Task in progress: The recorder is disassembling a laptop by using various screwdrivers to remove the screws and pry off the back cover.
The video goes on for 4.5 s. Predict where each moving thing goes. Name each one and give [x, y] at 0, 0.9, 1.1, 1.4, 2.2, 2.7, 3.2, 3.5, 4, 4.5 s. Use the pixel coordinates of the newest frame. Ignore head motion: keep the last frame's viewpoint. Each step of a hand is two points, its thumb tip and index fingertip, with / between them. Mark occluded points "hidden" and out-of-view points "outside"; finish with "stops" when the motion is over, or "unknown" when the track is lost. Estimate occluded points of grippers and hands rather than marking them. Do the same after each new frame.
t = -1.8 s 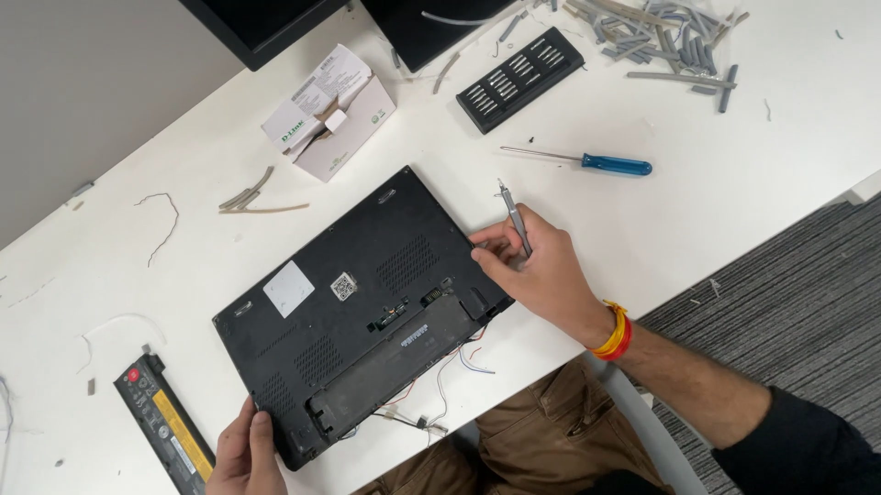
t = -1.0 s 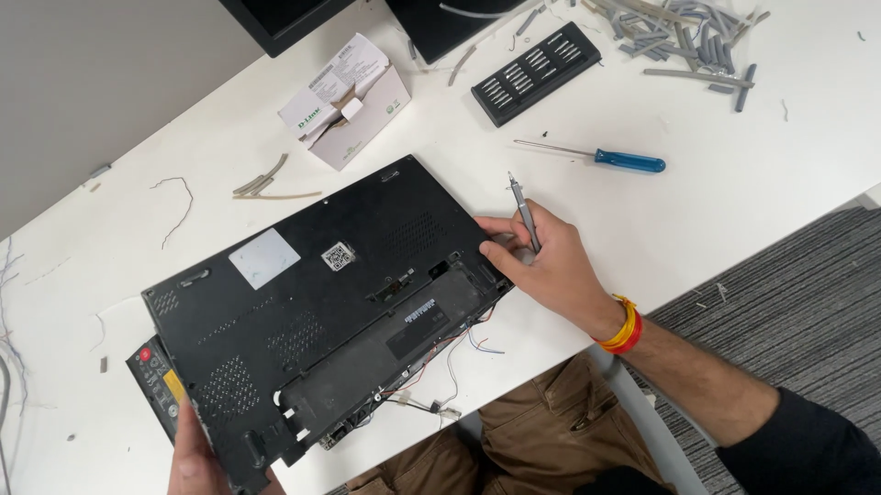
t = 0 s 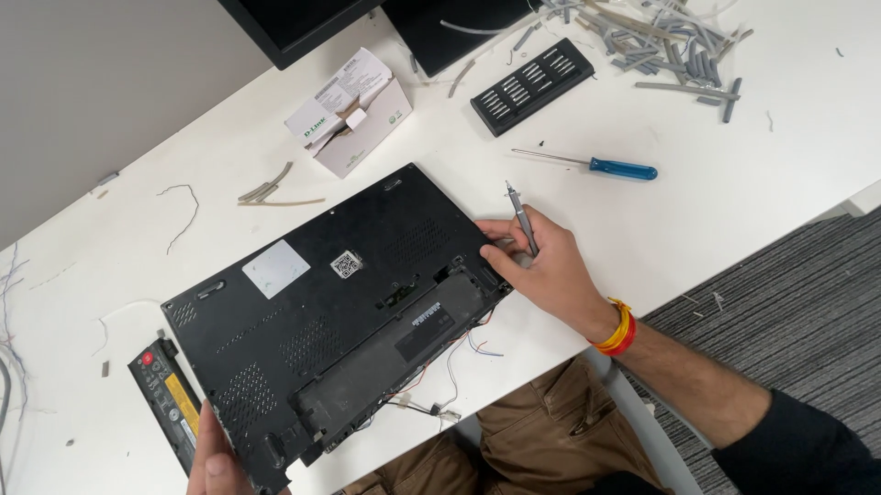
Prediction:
black laptop: [344, 319] [366, 308] [369, 310] [352, 308] [348, 315] [351, 315] stops
gray precision screwdriver: [523, 220] [522, 224] [526, 210] [432, 148] [374, 142] [369, 150] [368, 146] [365, 154] stops
left hand: [212, 442]/[217, 394] [292, 420]/[271, 399] [288, 404]/[251, 389] [360, 242]/[332, 214] [391, 197]/[364, 183] [392, 196]/[364, 185] [393, 196]/[366, 182] [400, 198]/[374, 182] [350, 178]/[325, 132] [366, 152]/[352, 130]
right hand: [487, 253]/[495, 236] [485, 256]/[525, 253] [490, 237]/[524, 241] [451, 147]/[455, 171] [363, 140]/[375, 139] [360, 159]/[367, 152] [362, 153]/[356, 128] [361, 166]/[356, 145] [370, 160]/[367, 156] [368, 170]/[368, 155]

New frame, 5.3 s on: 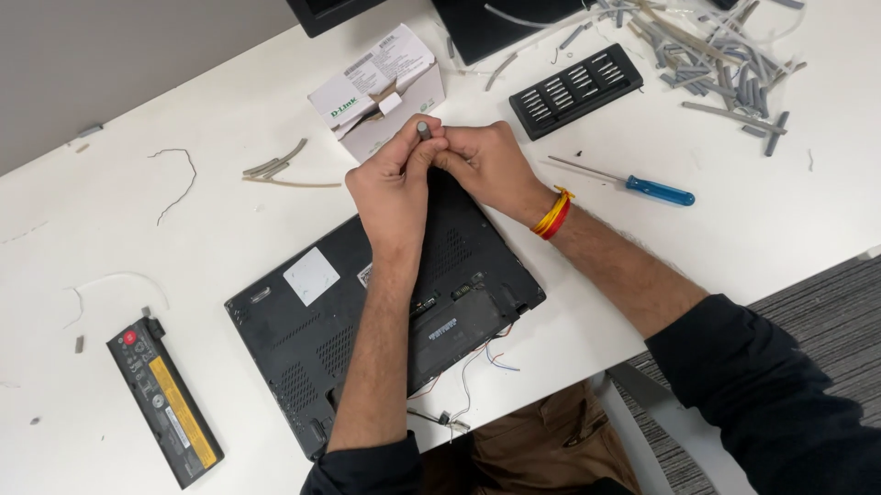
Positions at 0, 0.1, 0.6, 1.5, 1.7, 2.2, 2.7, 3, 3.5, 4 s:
gray precision screwdriver: [424, 140] [421, 138] [425, 136] [421, 140] [423, 141] [417, 148] [459, 103] stops
left hand: [433, 138]/[428, 116] [435, 137]/[426, 115] [444, 138]/[423, 119] [436, 138]/[420, 120] [441, 138]/[425, 122] [439, 138]/[420, 102] [403, 200]/[359, 173] [361, 432]/[269, 354] [310, 424]/[243, 363] [300, 423]/[241, 389]
right hand: [430, 154]/[430, 150] [427, 155]/[428, 151] [432, 152]/[432, 131] [434, 159]/[438, 137] [433, 156]/[439, 141] [437, 164]/[432, 158] [465, 125]/[466, 137] [450, 141]/[471, 135] [445, 149]/[467, 135] [444, 150]/[464, 132]

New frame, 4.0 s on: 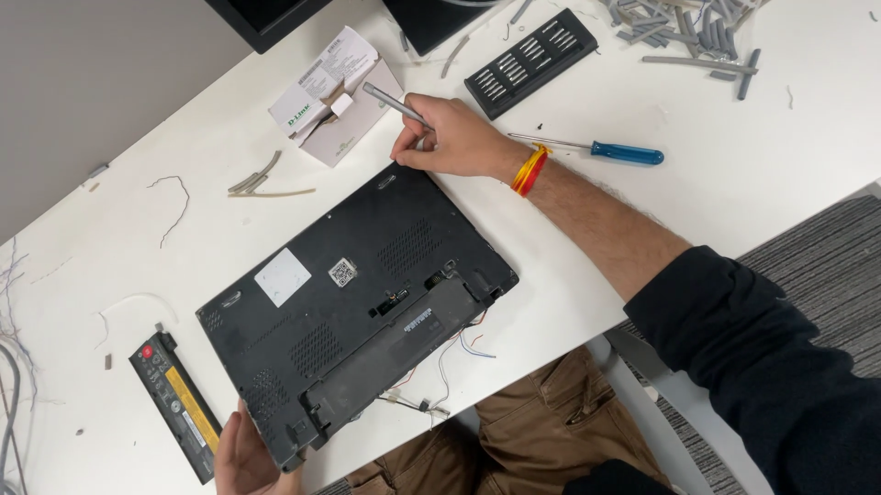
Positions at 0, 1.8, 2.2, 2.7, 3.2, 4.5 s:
gray precision screwdriver: [401, 109] [406, 102] [409, 100] [418, 102] stops
left hand: [302, 438]/[241, 412] [221, 436]/[249, 403] [292, 433]/[285, 412] [304, 430]/[291, 407] [289, 436]/[284, 414] [277, 461]/[275, 417]
right hand: [400, 158]/[416, 137] [407, 145]/[422, 129] [407, 147]/[423, 128] [402, 152]/[414, 128] [413, 150]/[434, 129] [416, 161]/[434, 144]

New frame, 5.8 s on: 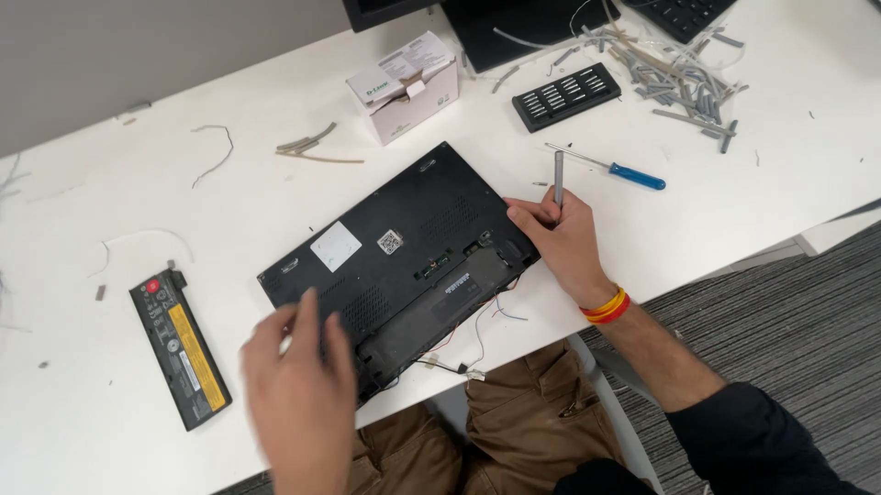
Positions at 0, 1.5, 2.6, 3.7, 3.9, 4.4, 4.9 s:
black laptop: [398, 272] [457, 271] [471, 268] [470, 267] [469, 270] [470, 257] [426, 246]
gray precision screwdriver: [559, 183] [572, 196] [482, 141] [483, 143] [483, 146] [501, 103] [483, 104]
left hand: [346, 317]/[325, 294] [474, 160]/[478, 151] [484, 204]/[477, 180] [478, 211]/[473, 188] [477, 212]/[473, 189] [482, 205]/[478, 181] [491, 196]/[473, 172]
right hand: [516, 211]/[548, 219] [538, 229]/[575, 233] [489, 181]/[478, 165] [468, 194]/[481, 182] [466, 196]/[480, 183] [491, 142]/[497, 140] [489, 124]/[474, 127]

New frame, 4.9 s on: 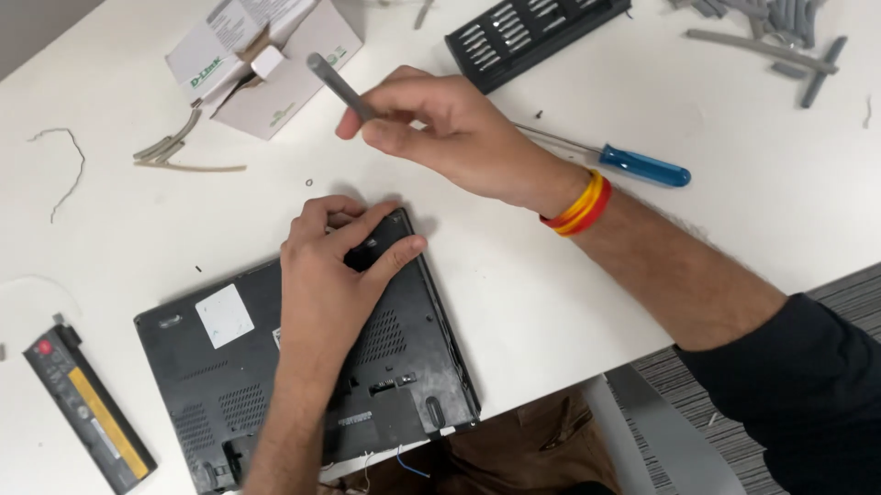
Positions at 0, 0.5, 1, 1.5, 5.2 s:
black laptop: [310, 357] [269, 341] [286, 309] [301, 304] [307, 278]
gray precision screwdriver: [352, 99] [414, 176] [437, 183] [435, 201] hidden
left hand: [413, 239]/[382, 200] [397, 253]/[375, 214] [408, 257]/[385, 223] [415, 251]/[390, 222] unknown
right hand: [370, 140]/[350, 142] [394, 206]/[390, 188] [409, 219]/[408, 199] [404, 228]/[391, 209] [423, 219]/[407, 219]

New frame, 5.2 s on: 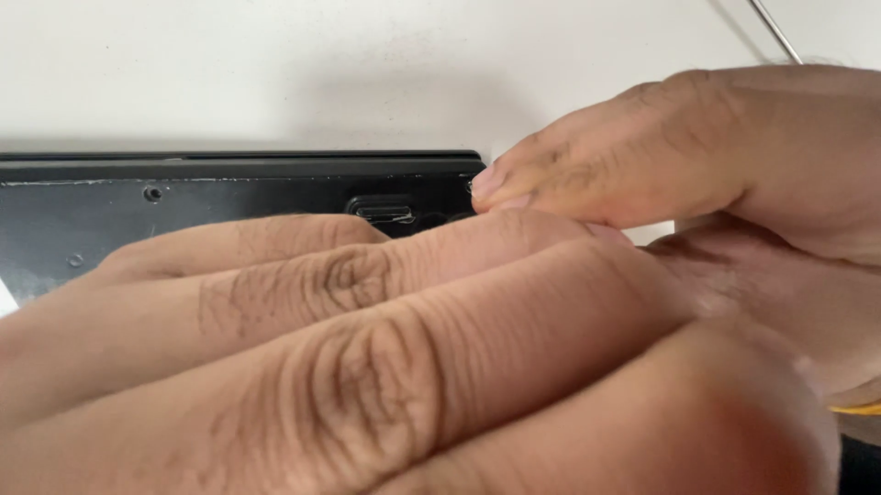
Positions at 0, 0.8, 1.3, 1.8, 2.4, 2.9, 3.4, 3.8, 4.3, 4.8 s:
black laptop: [207, 254] [207, 254] [207, 254] [44, 342] [105, 329] [101, 321] [117, 312] [134, 327] [129, 340] [126, 327]
gray precision screwdriver: hidden [705, 343] [599, 197] [480, 34] [538, 90] [551, 65] [495, 51] [479, 49] [493, 53] [508, 58]
right hand: [573, 241]/[520, 211] [519, 266]/[455, 79] [350, 26]/[595, 132] outside/[554, 49] [487, 144]/[571, 110] outside [486, 29]/[632, 97] [507, 64]/[534, 109] [565, 75]/[591, 53] [570, 71]/outside

